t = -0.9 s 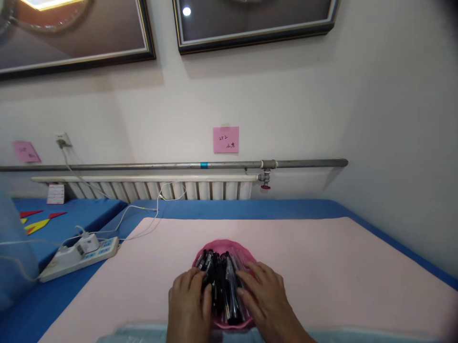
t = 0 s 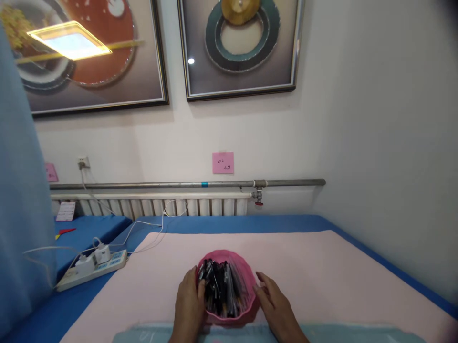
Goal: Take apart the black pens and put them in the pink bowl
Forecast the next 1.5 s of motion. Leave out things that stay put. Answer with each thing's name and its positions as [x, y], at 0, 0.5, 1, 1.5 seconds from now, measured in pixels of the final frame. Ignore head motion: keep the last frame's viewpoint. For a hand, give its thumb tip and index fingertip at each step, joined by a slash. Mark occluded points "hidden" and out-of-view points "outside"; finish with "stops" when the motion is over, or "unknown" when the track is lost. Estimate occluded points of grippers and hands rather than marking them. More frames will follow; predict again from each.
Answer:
pink bowl of pen parts: [226, 286] [225, 289] [217, 289] [206, 285]
left hand: [198, 279]/[197, 267] [195, 281]/[192, 271] [186, 282]/[189, 275] [176, 276]/[178, 272]
right hand: [256, 284]/[253, 271] [267, 306]/[261, 292] [272, 318]/[262, 299] [240, 304]/[228, 284]

